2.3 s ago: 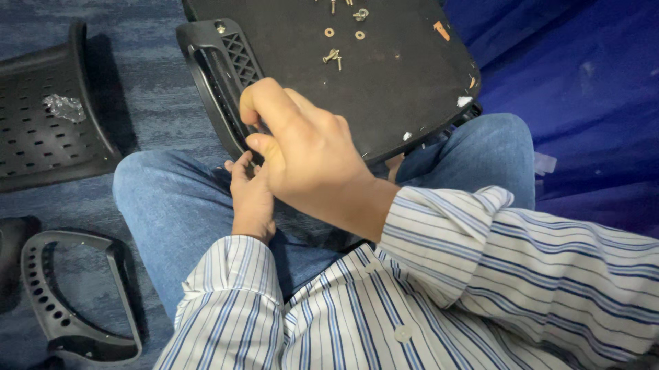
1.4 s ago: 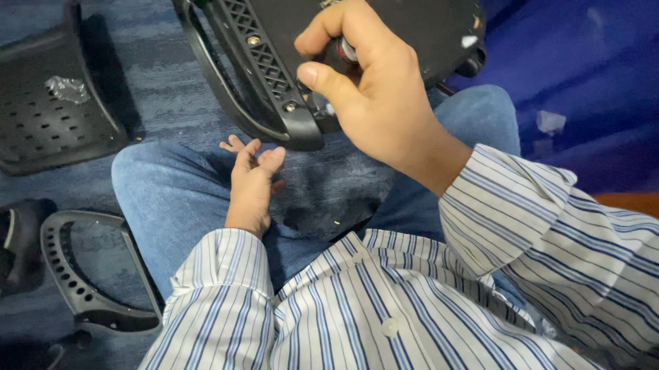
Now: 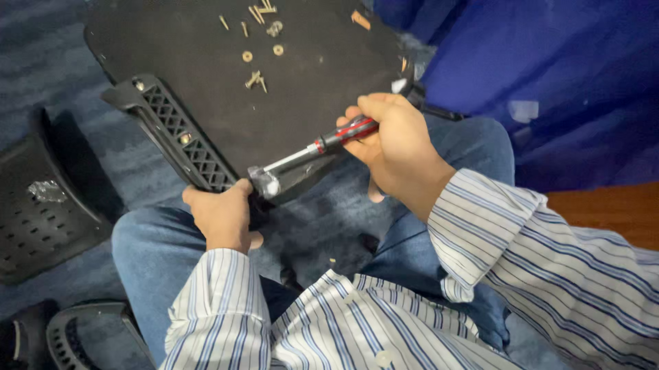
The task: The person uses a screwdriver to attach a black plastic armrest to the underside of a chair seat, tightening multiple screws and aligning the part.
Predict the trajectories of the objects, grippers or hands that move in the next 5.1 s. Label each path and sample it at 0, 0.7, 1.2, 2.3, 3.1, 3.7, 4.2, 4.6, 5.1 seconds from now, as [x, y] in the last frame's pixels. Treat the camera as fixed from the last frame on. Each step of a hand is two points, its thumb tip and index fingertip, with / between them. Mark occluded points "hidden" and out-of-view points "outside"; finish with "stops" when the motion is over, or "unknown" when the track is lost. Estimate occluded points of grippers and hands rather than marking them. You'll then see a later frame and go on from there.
red and black screwdriver: [327, 143] [348, 143] [377, 143] [350, 155] [337, 164] [358, 245] [331, 291] hidden hidden
black plastic loop armrest: [438, 107] [438, 107] [438, 107] [400, 163] [387, 141] [426, 146] [405, 202] [356, 213] [360, 215]
left hand: [245, 181]/[195, 185] [272, 144]/[240, 119] [315, 114]/[323, 109] [352, 103]/[356, 108] [347, 106]/[350, 110] [397, 163]/[394, 161] [364, 226]/[369, 234] [327, 239]/[334, 251] [331, 240]/[332, 244]
right hand: [367, 100]/[365, 99] [398, 116]/[382, 126] [411, 128]/[396, 141] [372, 171]/[375, 162] [371, 157]/[374, 154] [431, 127]/[412, 136] [419, 181]/[403, 189] [426, 149]/[439, 114] outside

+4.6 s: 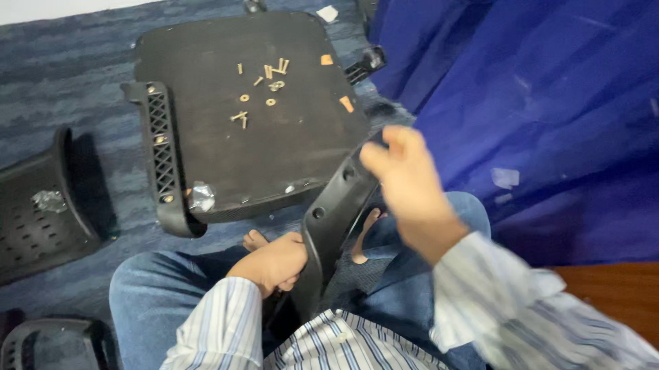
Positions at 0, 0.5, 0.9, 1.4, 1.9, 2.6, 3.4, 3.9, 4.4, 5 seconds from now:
red and black screwdriver: hidden hidden hidden hidden hidden hidden [292, 267] [287, 245] [264, 254] [242, 258]
black chair seat: [250, 113] [250, 113] [250, 113] [250, 113] [250, 113] [250, 113] [250, 113] [226, 109] stops
black plastic loop armrest: [327, 221] [339, 234] [340, 233] [350, 217] [367, 222] [374, 209] [426, 157] [402, 133] [407, 137] [394, 153]
left hand: [300, 243]/[307, 257] [310, 256]/[311, 263] [312, 265]/[317, 268] [314, 246]/[315, 251] [330, 245]/[334, 253] [354, 222]/[357, 243] [331, 185]/[327, 196] [247, 183]/[262, 199] [222, 198]/[232, 211] [205, 198]/[208, 208]
right hand: [363, 144]/[382, 127] outside/[408, 3] outside [476, 1]/[435, 19] [543, 11]/[494, 32] [491, 111]/[497, 129] [445, 103]/[427, 114] [403, 55]/[391, 72] [410, 56]/[396, 74] [407, 72]/[385, 87]

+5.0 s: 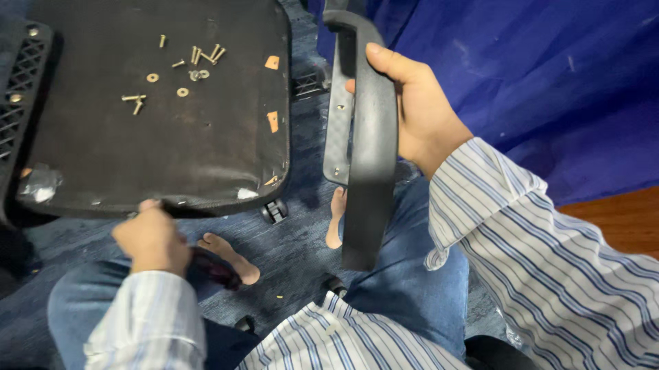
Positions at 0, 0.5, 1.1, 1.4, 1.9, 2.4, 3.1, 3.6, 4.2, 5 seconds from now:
red and black screwdriver: [208, 264] [289, 265] [275, 249] [283, 255] [305, 271] [289, 278] hidden hidden hidden hidden
black chair seat: [160, 98] [200, 110] stops
black plastic loop armrest: [366, 139] [347, 157] [344, 155] [362, 133] [362, 146] [368, 154] [387, 141] [416, 157] [367, 128] [336, 201]
left hand: [155, 203]/[160, 214] [355, 193]/[354, 183] [304, 171]/[309, 169] [332, 182]/[338, 167] [371, 231]/[370, 215] [367, 252]/[370, 224] [364, 265]/[378, 221] [302, 175]/[289, 169] [400, 249]/[414, 204] [353, 181]/[341, 206]
right hand: [376, 48]/[352, 65] [355, 83]/[336, 97] [331, 140]/[336, 107] [374, 70]/[365, 57] [369, 97]/[365, 83] [374, 128]/[367, 105] [389, 143]/[374, 132] [491, 138]/[440, 94] [390, 7]/[336, 46] [356, 174]/[328, 176]

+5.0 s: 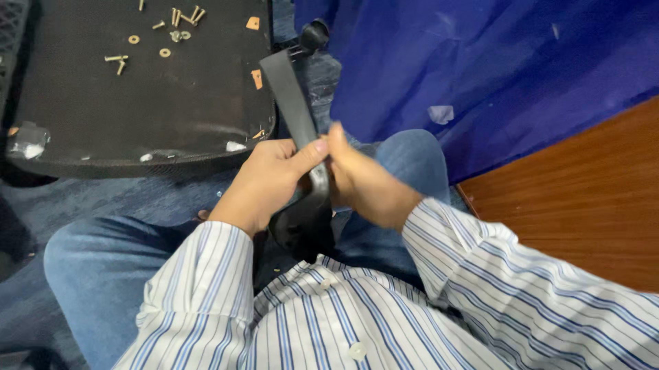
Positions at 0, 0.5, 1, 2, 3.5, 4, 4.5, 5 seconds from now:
red and black screwdriver: hidden hidden [219, 229] [242, 253] [218, 264] [207, 270] [207, 270] [212, 273]
black chair seat: [146, 67] [146, 67] [146, 67] [146, 67] [112, 102] [94, 107] [93, 108] [114, 108]
black plastic loop armrest: [307, 170] [302, 182] [304, 136] [290, 137] [288, 121] [265, 111] [264, 111] [280, 115]
left hand: [322, 147]/[313, 175] [317, 133]/[315, 160] [256, 102]/[259, 113] [287, 147]/[291, 176] [179, 182]/[193, 206] [186, 192]/[197, 219] [188, 195]/[196, 220] [210, 199]/[221, 224]
right hand: [323, 138]/[297, 145] [291, 238]/[309, 165] [301, 131]/[285, 124] [286, 117]/[279, 121] [287, 95]/[275, 93] [259, 76]/[250, 76] [252, 54]/[245, 79] [260, 52]/[250, 77]

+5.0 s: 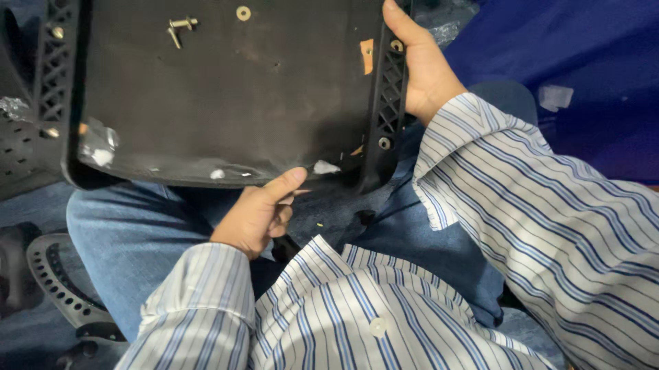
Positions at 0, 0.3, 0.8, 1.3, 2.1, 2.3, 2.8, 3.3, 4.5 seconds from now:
red and black screwdriver: [285, 247] [284, 245] [172, 110] [229, 40] stops
black chair seat: [227, 57] [232, 70] [232, 70] [232, 70] [251, 79] [244, 84] [243, 75] [250, 65] [236, 26]
black plastic loop armrest: [389, 87] [393, 88] [391, 88] [388, 93] [415, 102] [412, 92] [406, 75] [403, 70] [389, 65]
left hand: [298, 172]/[301, 198] [305, 188]/[297, 216] outside outside/[122, 17] [95, 86]/[114, 97] [99, 87]/[118, 98] [110, 87]/[125, 100] unknown
right hand: [389, 4]/[368, 35] [391, 5]/[374, 47] [384, 4]/[381, 56] [385, 17]/[380, 61] [409, 15]/[405, 56] [408, 7]/[402, 42] outside/[388, 28] outside/[390, 33] [371, 37]/[387, 31]

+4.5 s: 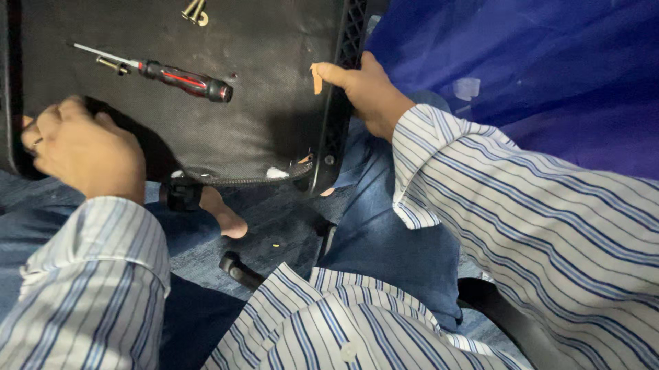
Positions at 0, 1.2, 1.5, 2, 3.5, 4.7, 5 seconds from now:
black chair seat: [180, 64] [187, 62] [198, 68] [193, 69] [204, 64] [208, 59] [201, 65]
black plastic loop armrest: [340, 92] [344, 95] [349, 95] [364, 94] [353, 85] [340, 94] [333, 97]
left hand: [108, 128]/[81, 113] [105, 124]/[130, 122] [114, 126]/[130, 124] [120, 158]/[138, 149] [184, 154]/[174, 169] [275, 156]/[290, 165] [304, 170]/[309, 186]
right hand: [319, 68]/[334, 62] [327, 67]/[356, 54] [332, 62]/[370, 51] [332, 78]/[343, 67] [346, 115]/[339, 104] [339, 166]/[343, 137] [338, 165]/[337, 137]

